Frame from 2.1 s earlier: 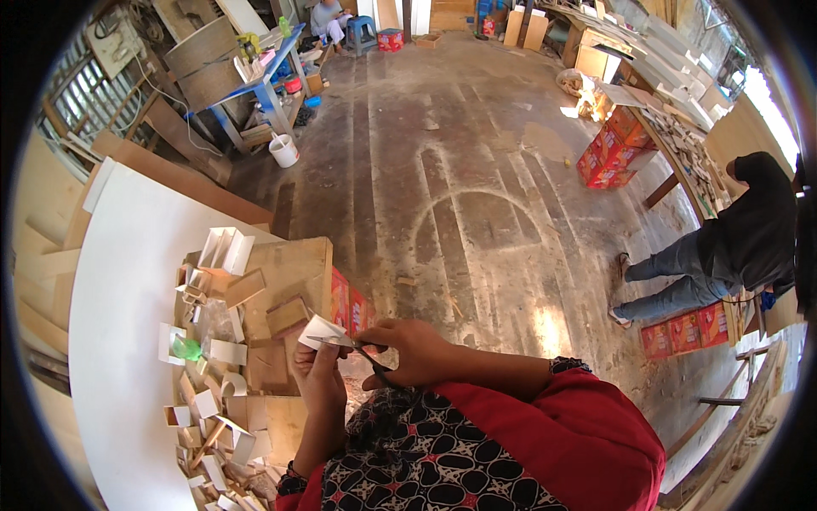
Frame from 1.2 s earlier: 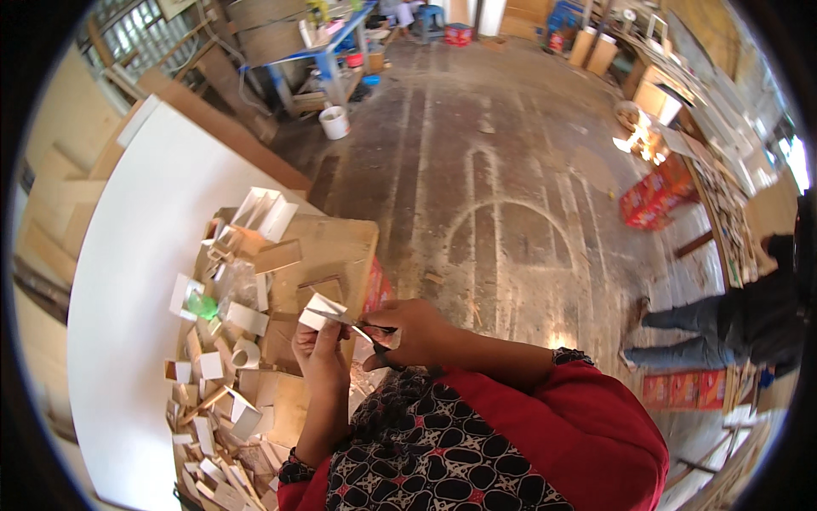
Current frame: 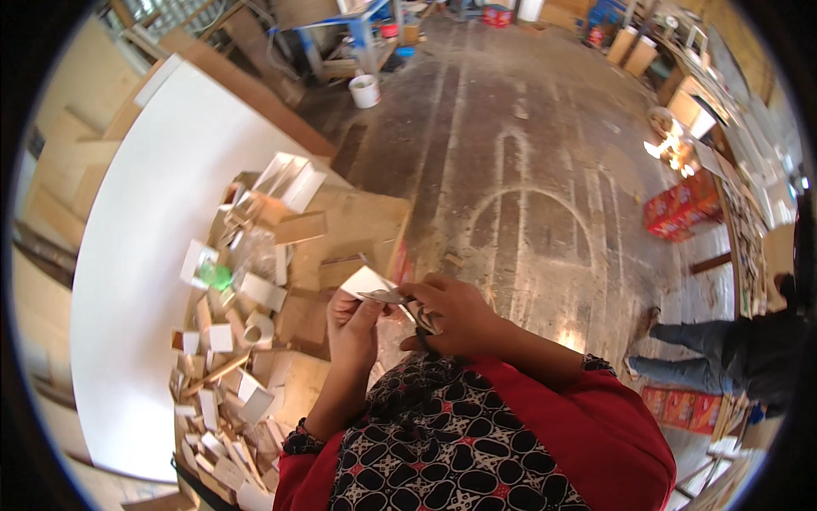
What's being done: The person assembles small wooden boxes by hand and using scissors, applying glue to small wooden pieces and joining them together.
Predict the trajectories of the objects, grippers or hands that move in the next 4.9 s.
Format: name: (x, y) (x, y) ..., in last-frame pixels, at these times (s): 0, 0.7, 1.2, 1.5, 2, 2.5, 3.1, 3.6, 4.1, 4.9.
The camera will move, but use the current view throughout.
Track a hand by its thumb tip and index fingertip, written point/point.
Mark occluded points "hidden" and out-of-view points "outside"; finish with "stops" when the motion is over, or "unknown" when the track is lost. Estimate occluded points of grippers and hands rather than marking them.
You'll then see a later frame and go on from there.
black-handled scissors: (406, 308) (353, 262) (332, 263) (335, 269) (335, 244) (324, 246) (308, 249) stops
small white-faced plywood panel: (368, 285) (324, 267) (315, 278) (312, 288) (321, 306) (315, 318) (258, 342) stops
left hand: (374, 294)/(381, 288) (335, 273)/(338, 266) (328, 279)/(330, 275) (323, 287)/(326, 284) (327, 306)/(333, 305) (320, 321)/(324, 316) (294, 392)/(301, 389) (282, 402)/(278, 402) (280, 398)/(268, 398) (281, 385)/(256, 384)
right hand: (404, 347)/(402, 292) (383, 311)/(354, 277) (378, 297)/(343, 276) (375, 297)/(342, 279) (365, 247)/(348, 224) (317, 279)/(312, 277) (256, 330)/(253, 326) stops

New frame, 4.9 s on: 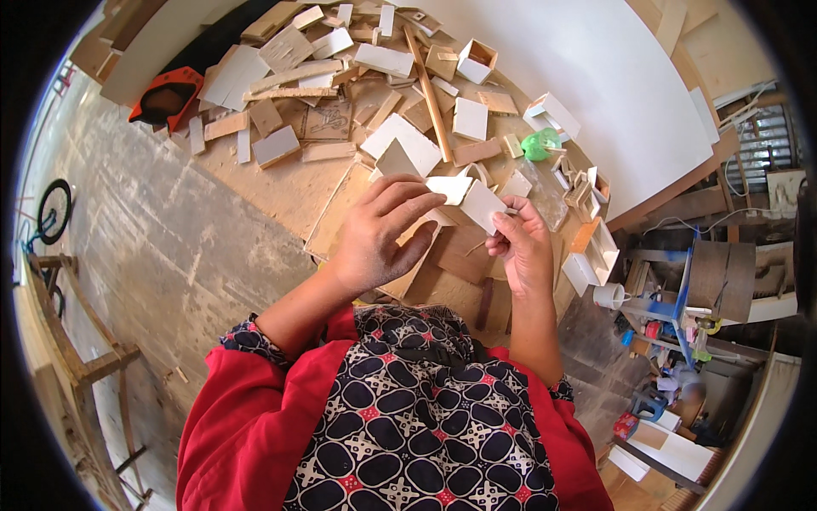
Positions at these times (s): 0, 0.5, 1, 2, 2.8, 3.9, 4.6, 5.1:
small white-faced plywood panel: (484, 207) (483, 209) (483, 207) (476, 206) (453, 196) (442, 257) (386, 264) (384, 267)
left hand: (425, 225)/(441, 198) (430, 231)/(450, 199) (432, 226)/(447, 199) (426, 212)/(449, 198) (418, 196)/(445, 188) (434, 252)/(434, 254) (374, 254)/(382, 260) (365, 257)/(381, 258)
right hand: (498, 213)/(500, 201) (494, 209)/(499, 200) (495, 208)/(500, 198) (480, 203)/(484, 195) (459, 193)/(465, 178) (524, 194)/(526, 188) (546, 152)/(546, 150) (550, 142)/(550, 148)

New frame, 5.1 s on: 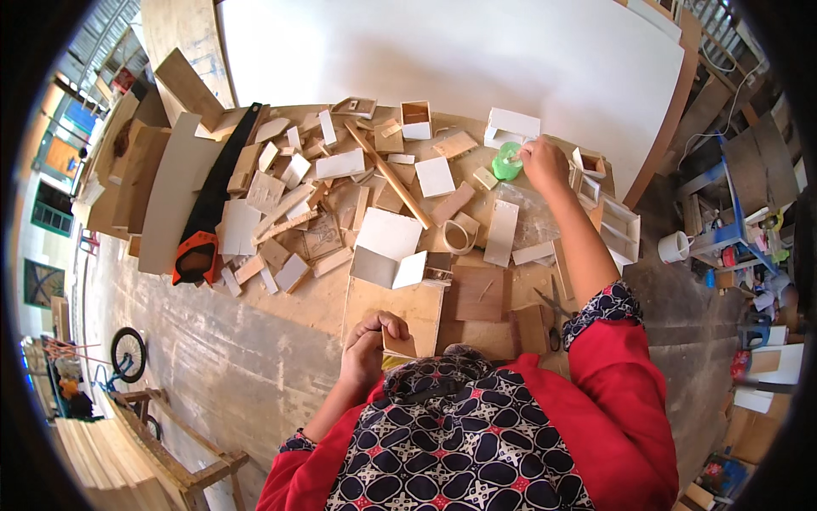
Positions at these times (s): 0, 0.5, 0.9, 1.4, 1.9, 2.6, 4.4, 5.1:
small white-faced plywood panel: (398, 341) (400, 344) (407, 343) (410, 343) (415, 340) (412, 311) (458, 261) (454, 264)
glue applicator stick: (514, 156) (520, 160) (472, 263) (466, 266) (467, 269) (523, 154) (514, 163) (514, 163)
left hand: (381, 339)/(394, 335) (381, 342)/(395, 337) (389, 340)/(405, 335) (393, 342)/(408, 336) (400, 337)/(411, 331) (395, 319)/(398, 316) (419, 287)/(418, 271) (428, 284)/(423, 269)
right hand: (520, 152)/(524, 158) (535, 162)/(532, 162) (496, 258)/(489, 252) (487, 270)/(484, 257) (496, 276)/(492, 267) (535, 157)/(537, 146) (465, 253)/(464, 245) (455, 263)/(461, 236)

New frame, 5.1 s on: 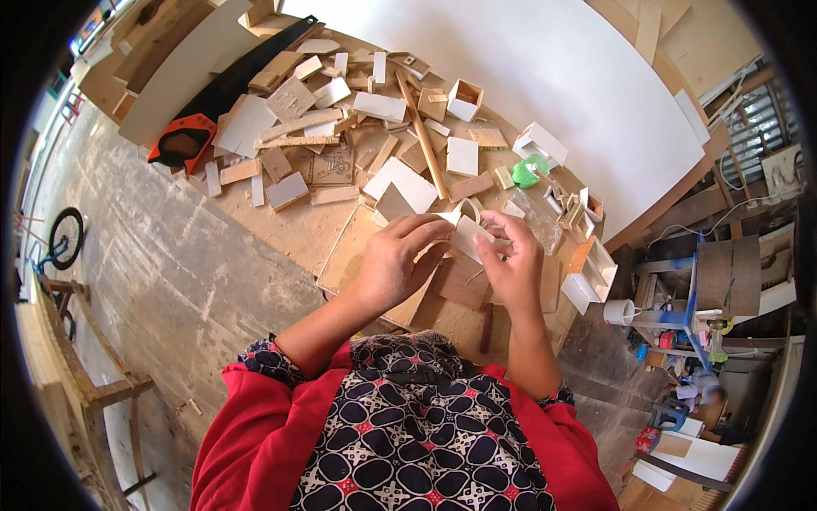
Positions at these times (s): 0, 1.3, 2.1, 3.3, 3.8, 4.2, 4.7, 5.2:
left hand: (442, 247)/(446, 231) (440, 247)/(444, 234) (430, 248)/(446, 232) (343, 230)/(347, 195) (346, 263)/(339, 236) (331, 284)/(335, 247) (264, 305)/(269, 275) (317, 291)/(325, 254)
right hand: (475, 237)/(487, 215) (464, 255)/(475, 221) (457, 259)/(476, 218) (524, 245)/(542, 213) (479, 289)/(493, 263) (426, 313)/(444, 292) (417, 304)/(435, 291) (401, 312)/(431, 290)

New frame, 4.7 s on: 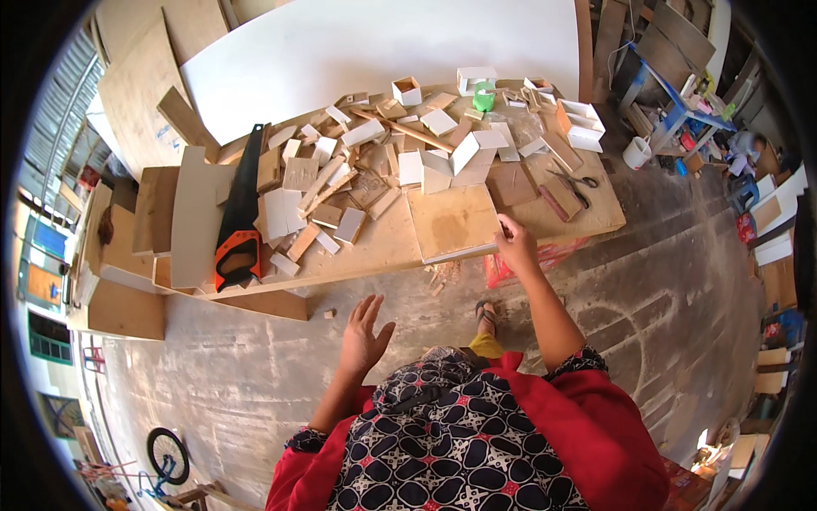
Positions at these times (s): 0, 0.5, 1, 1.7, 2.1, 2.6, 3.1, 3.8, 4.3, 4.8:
thick rectangular plywood block: (269, 170) (269, 170) (269, 170) (269, 170) (269, 170) (269, 170) (269, 170) (268, 154) (357, 201) (380, 204)
left hand: (391, 326)/(380, 297) (423, 281)/(408, 248) (429, 238)/(405, 208) (434, 246)/(411, 218) (432, 260)/(405, 238) (387, 240)/(368, 222) (311, 190)/(291, 177) (274, 168)/(264, 166) (326, 219)/(360, 210) (376, 232)/(376, 213)
right hand: (495, 234)/(499, 216) (491, 248)/(496, 217) (492, 216)/(496, 194) (528, 187)/(529, 169) (546, 205)/(551, 181) (546, 198)/(551, 179) (552, 199)/(562, 182) (556, 234)/(566, 209) (557, 212)/(563, 186) (523, 207)/(524, 188)

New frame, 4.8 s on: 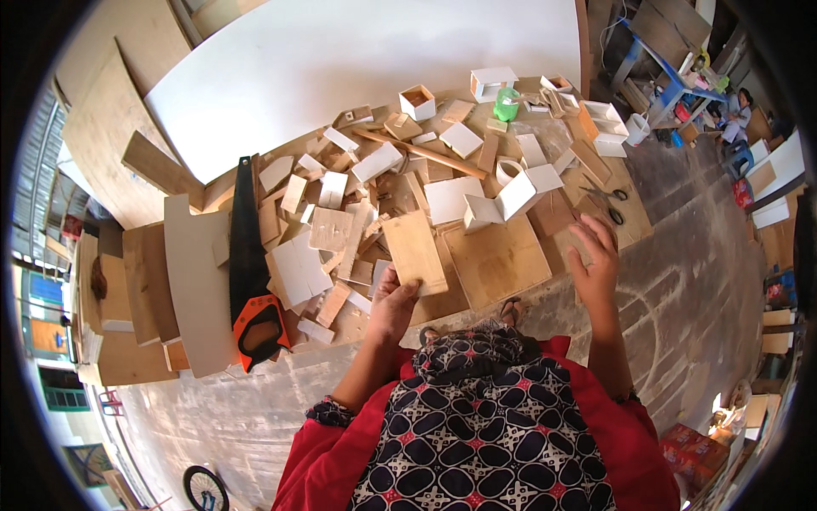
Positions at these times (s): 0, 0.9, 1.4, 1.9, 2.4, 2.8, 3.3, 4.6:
thick rectangular plywood block: (415, 253) (416, 229) (429, 256) (433, 240) (438, 235) (443, 239) (443, 240) (441, 246)
left hand: (414, 285)/(410, 261) (425, 254)/(414, 233) (445, 267)/(441, 253) (445, 248)/(441, 241) (449, 249)/(444, 241) (451, 256)/(447, 236) (450, 255)/(447, 233) (447, 280)/(433, 250)
right hand: (573, 248)/(574, 228) (581, 256)/(583, 238) (580, 258)/(580, 240) stops

